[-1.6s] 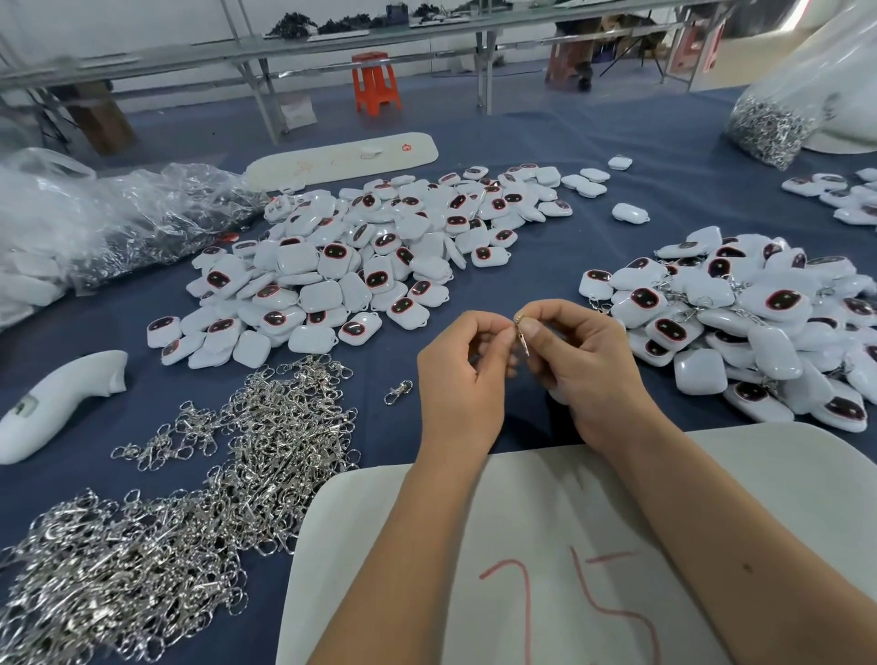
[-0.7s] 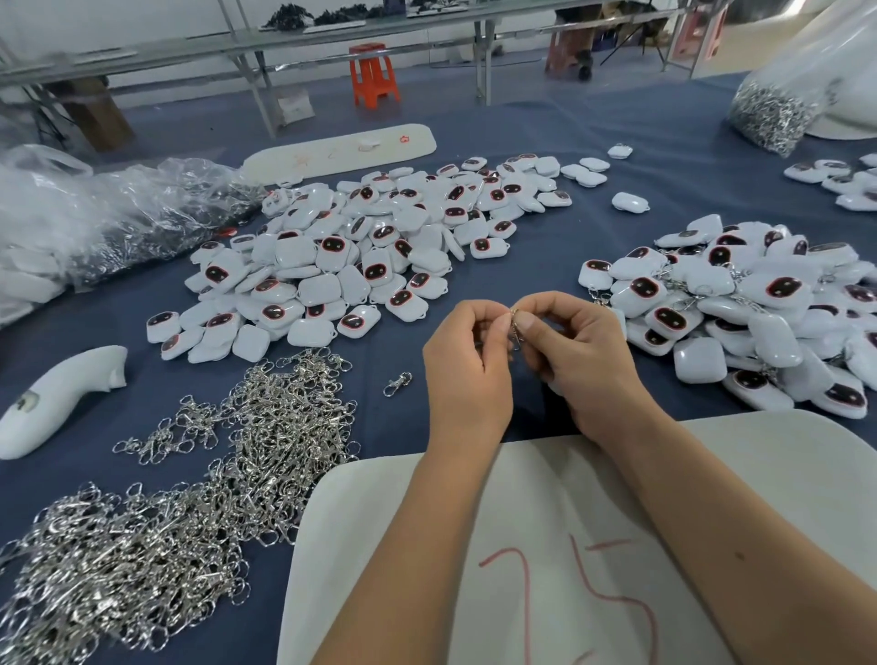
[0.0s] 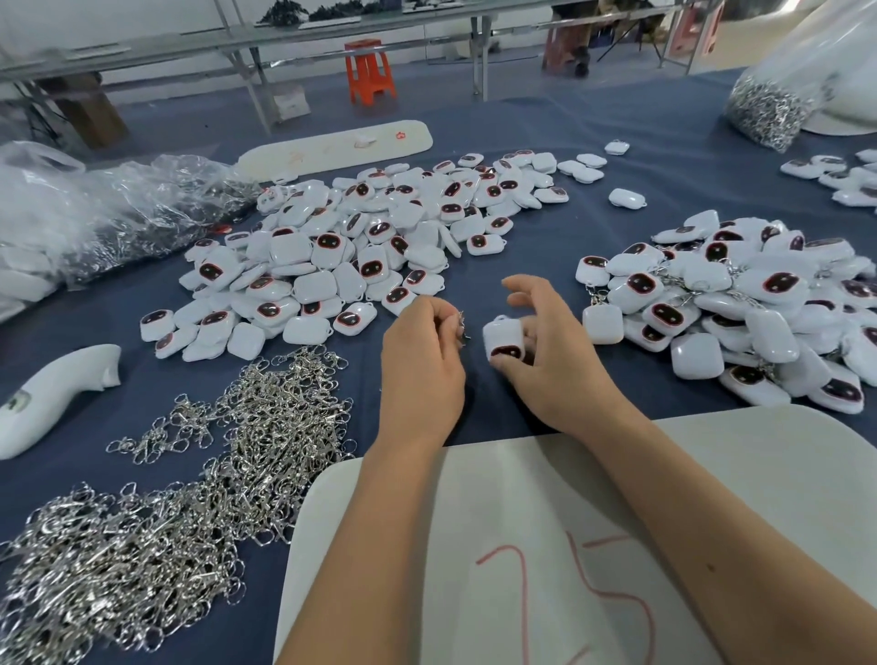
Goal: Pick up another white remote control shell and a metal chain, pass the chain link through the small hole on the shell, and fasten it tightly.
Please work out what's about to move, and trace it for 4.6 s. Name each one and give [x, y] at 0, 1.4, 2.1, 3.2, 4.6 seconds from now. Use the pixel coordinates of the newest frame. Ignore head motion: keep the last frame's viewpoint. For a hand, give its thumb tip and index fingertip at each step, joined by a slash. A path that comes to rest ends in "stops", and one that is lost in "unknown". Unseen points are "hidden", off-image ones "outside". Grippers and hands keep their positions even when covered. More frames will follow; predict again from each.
white remote control shell: [504, 341] [526, 331] [539, 322] [531, 326] [531, 314]
metal chain clasp: [462, 330] [495, 359] [510, 345] hidden [493, 339]
left hand: [440, 320]/[454, 327] [469, 356]/[486, 362] [493, 332]/[502, 342] [478, 352]/[489, 364] [478, 325]/[493, 326]
right hand: [500, 357]/[501, 295] [513, 311]/[516, 333] [535, 292]/[529, 321] [502, 310]/[531, 327] [514, 301]/[527, 311]

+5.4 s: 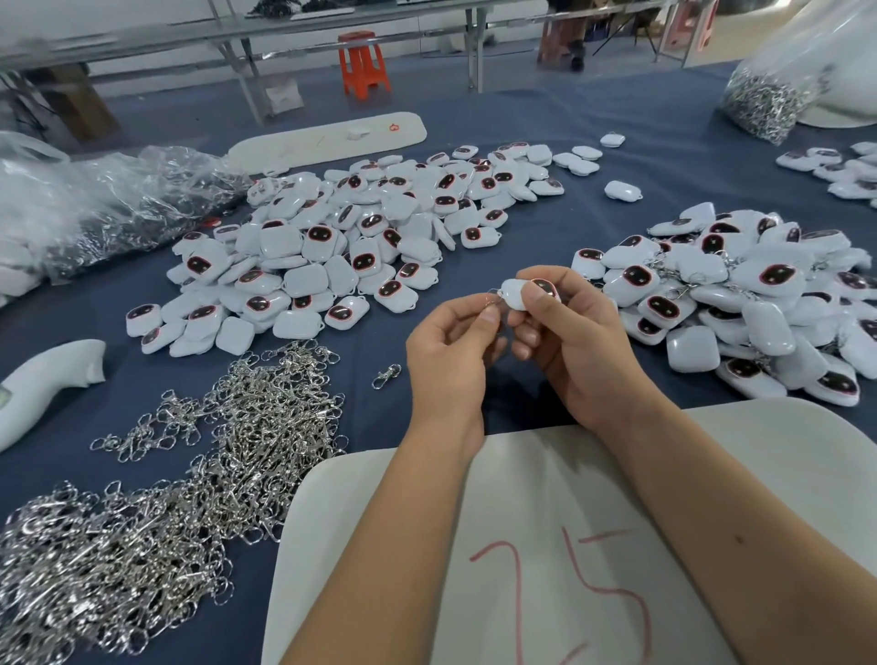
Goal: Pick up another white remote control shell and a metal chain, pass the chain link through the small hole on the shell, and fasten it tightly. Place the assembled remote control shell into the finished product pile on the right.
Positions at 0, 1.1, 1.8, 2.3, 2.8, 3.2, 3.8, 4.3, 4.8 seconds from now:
white remote control shell: [528, 293] [523, 291] [519, 302] [523, 294] [540, 292] [700, 261] stops
white remote control shell: [345, 311] [345, 311] [345, 311] [345, 311] [345, 311] [345, 311] [347, 311] [436, 316] [516, 338]
metal chain clasp: [386, 376] [386, 376] [386, 376] [386, 376] [386, 376] [386, 376] [386, 376] [413, 356] [442, 335]
left hand: [491, 315]/[500, 310] [480, 315]/[492, 314] [473, 327]/[483, 329] [474, 313]/[490, 317] [491, 311]/[500, 311] [576, 235]/[575, 222] [337, 347]/[347, 304] [413, 305]/[415, 308] [441, 336]/[436, 338]
right hand: [520, 291]/[516, 283] [518, 288]/[509, 278] [504, 297]/[507, 293] [520, 286]/[511, 280] [542, 271]/[529, 281] [650, 261]/[740, 232] [405, 366]/[389, 333] [421, 326]/[424, 311] [523, 319]/[501, 293]

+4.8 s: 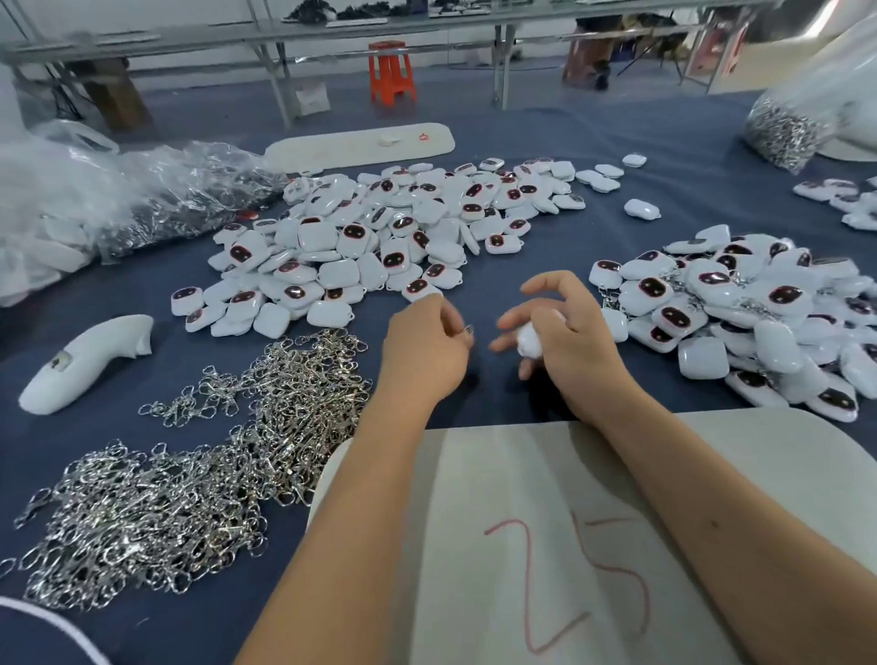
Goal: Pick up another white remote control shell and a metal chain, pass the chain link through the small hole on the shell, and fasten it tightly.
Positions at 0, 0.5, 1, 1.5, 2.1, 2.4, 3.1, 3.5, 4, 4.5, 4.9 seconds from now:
white remote control shell: [534, 339] [549, 331] [556, 326] [550, 329] [554, 329] [550, 330] [547, 331] [551, 329] stops
metal chain clasp: [467, 330] [500, 325] [501, 328] [504, 332] [509, 319] [508, 332] [502, 326] [499, 311] [504, 311] stops
left hand: [465, 332]/[460, 333] [501, 331]/[499, 327] [484, 334]/[499, 327] [495, 335]/[499, 336] [502, 328]/[503, 329] [497, 324]/[501, 335] [499, 331]/[501, 339] [495, 315]/[496, 317] [498, 320]/[501, 322] stops
right hand: [542, 321]/[523, 296] [507, 318]/[500, 327] [518, 324]/[515, 306] [515, 325]/[511, 312] [514, 318]/[506, 322] [514, 319]/[505, 322] [511, 323]/[499, 320] [503, 319]/[499, 319] [504, 327]/[501, 317] [522, 323]/[517, 314] [520, 324]/[516, 317]

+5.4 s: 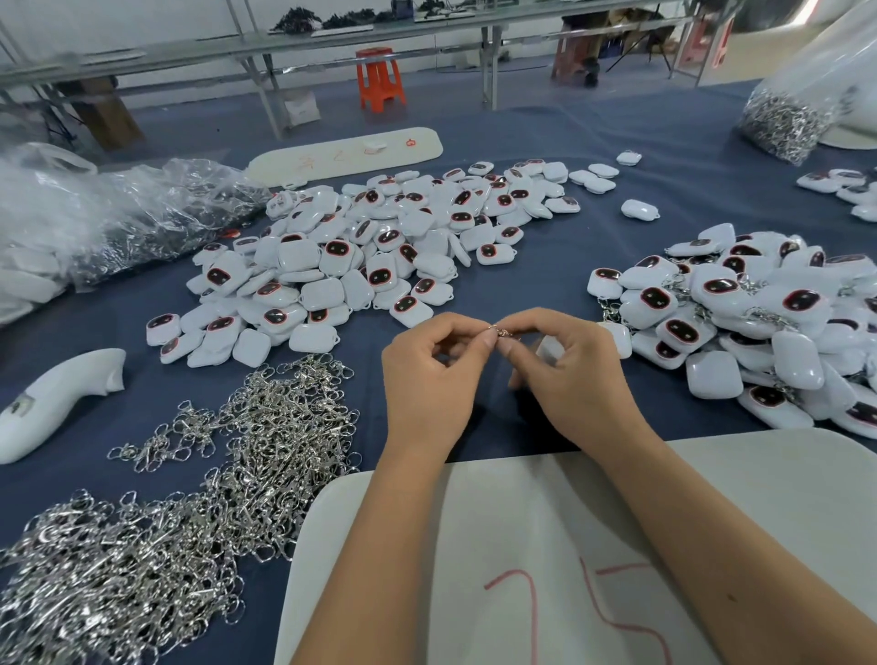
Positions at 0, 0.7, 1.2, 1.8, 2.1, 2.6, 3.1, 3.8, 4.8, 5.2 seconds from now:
white remote control shell: [551, 350] [561, 345] [536, 358] [551, 349] [551, 349] [562, 347] [542, 370] [571, 330] [553, 334] [548, 338]
metal chain clasp: [500, 333] [501, 338] [489, 350] [498, 345] [498, 344] [509, 346] [518, 330] [505, 347] [531, 367] [529, 372]
left hand: [488, 336]/[493, 335] [497, 340]/[493, 334] [484, 349]/[489, 348] [490, 345]/[494, 348] [485, 345]/[495, 351] [498, 331]/[509, 338] [503, 321]/[508, 331] [485, 339]/[494, 348] [510, 363]/[516, 370] [506, 365]/[514, 370]
right hand: [502, 340]/[497, 330] [508, 336]/[505, 337] [502, 352]/[496, 356] [507, 341]/[499, 347] [509, 341]/[498, 347] [519, 332]/[511, 339] [522, 320]/[514, 328] [550, 322]/[576, 299] [535, 323]/[545, 316] [532, 325]/[541, 317]

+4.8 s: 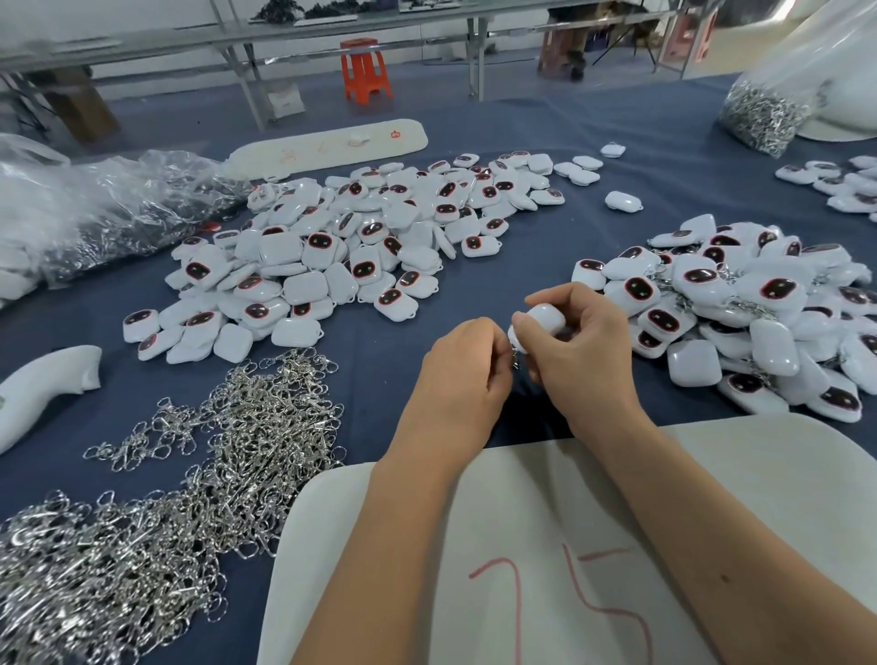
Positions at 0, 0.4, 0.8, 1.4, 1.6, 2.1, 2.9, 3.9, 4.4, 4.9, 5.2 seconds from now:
white remote control shell: [537, 325] [532, 328] [541, 322] [517, 322] [509, 322] [521, 315] [520, 305] [517, 304] [518, 314] [519, 305] [504, 315]
metal chain clasp: [515, 358] [514, 363] [512, 348] [497, 359] [495, 348] [489, 319] [488, 309] [483, 306] [485, 308] [486, 310] [475, 314]
left hand: [495, 354]/[501, 361] [491, 356]/[498, 361] [500, 341]/[505, 348] [485, 342]/[481, 359] [479, 347]/[477, 365] [478, 323]/[478, 319] [481, 322]/[483, 306] [482, 321]/[467, 312] [471, 327]/[484, 322] [486, 321]/[488, 313] [471, 320]/[469, 307]
right hand: [519, 314]/[529, 306] [516, 316]/[525, 308] [525, 306]/[538, 308] [493, 330]/[514, 301] [488, 331]/[505, 299] [516, 303]/[521, 300] [516, 303]/[522, 289] [519, 304]/[519, 286] [522, 302]/[523, 299] [521, 304]/[521, 290] [509, 307]/[508, 305]

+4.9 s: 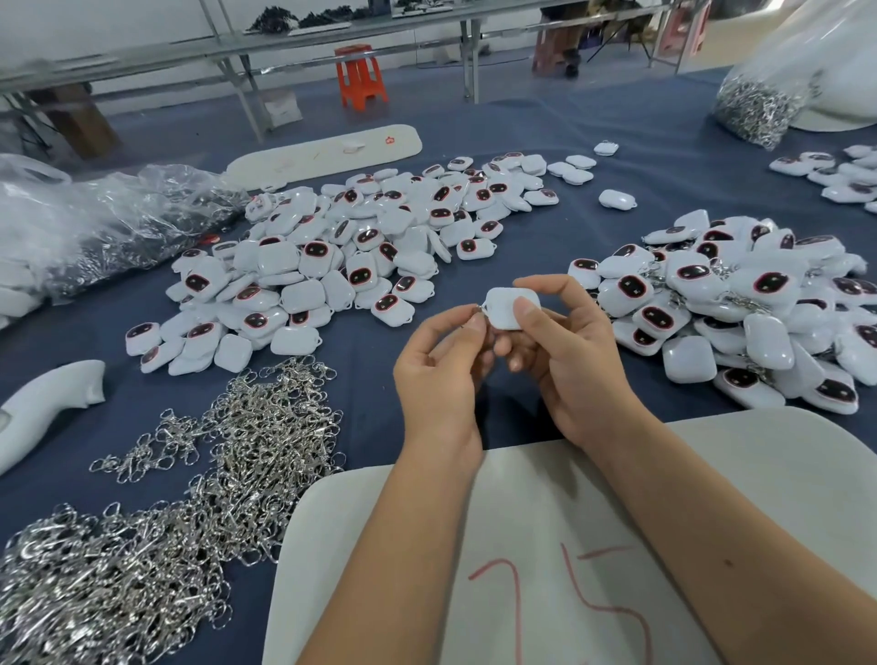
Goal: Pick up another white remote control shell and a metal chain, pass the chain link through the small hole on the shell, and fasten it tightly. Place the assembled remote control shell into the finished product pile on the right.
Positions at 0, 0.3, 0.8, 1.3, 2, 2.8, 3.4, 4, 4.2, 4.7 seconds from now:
white remote control shell: [511, 307] [497, 318] [513, 314] [481, 329] [579, 296] [698, 257] stops
metal chain clasp: [480, 313] [469, 318] [458, 328] [451, 319] hidden hidden hidden hidden hidden hidden
white remote control shell: [392, 310] [392, 310] [392, 310] [392, 310] [392, 310] [345, 329] [371, 363] [520, 343] [502, 364] [525, 348]
metal chain clasp: hidden hidden hidden hidden hidden hidden [303, 348] [476, 351] [453, 336] [469, 336]
left hand: [480, 324]/[481, 316] [465, 323]/[462, 311] [469, 328]/[474, 311] [446, 329]/[446, 316] [562, 271]/[571, 252] [305, 384]/[306, 367] [304, 348]/[316, 338] [474, 360]/[478, 350] [451, 358]/[448, 330] [471, 347]/[465, 322]
right hand: [514, 306]/[514, 292] [502, 309]/[501, 308] [524, 297]/[520, 298] [500, 343]/[489, 320] [642, 290]/[697, 231] [348, 368]/[329, 340] [368, 371]/[360, 369] [488, 343]/[481, 323] [471, 328]/[459, 349] [478, 337]/[473, 341]

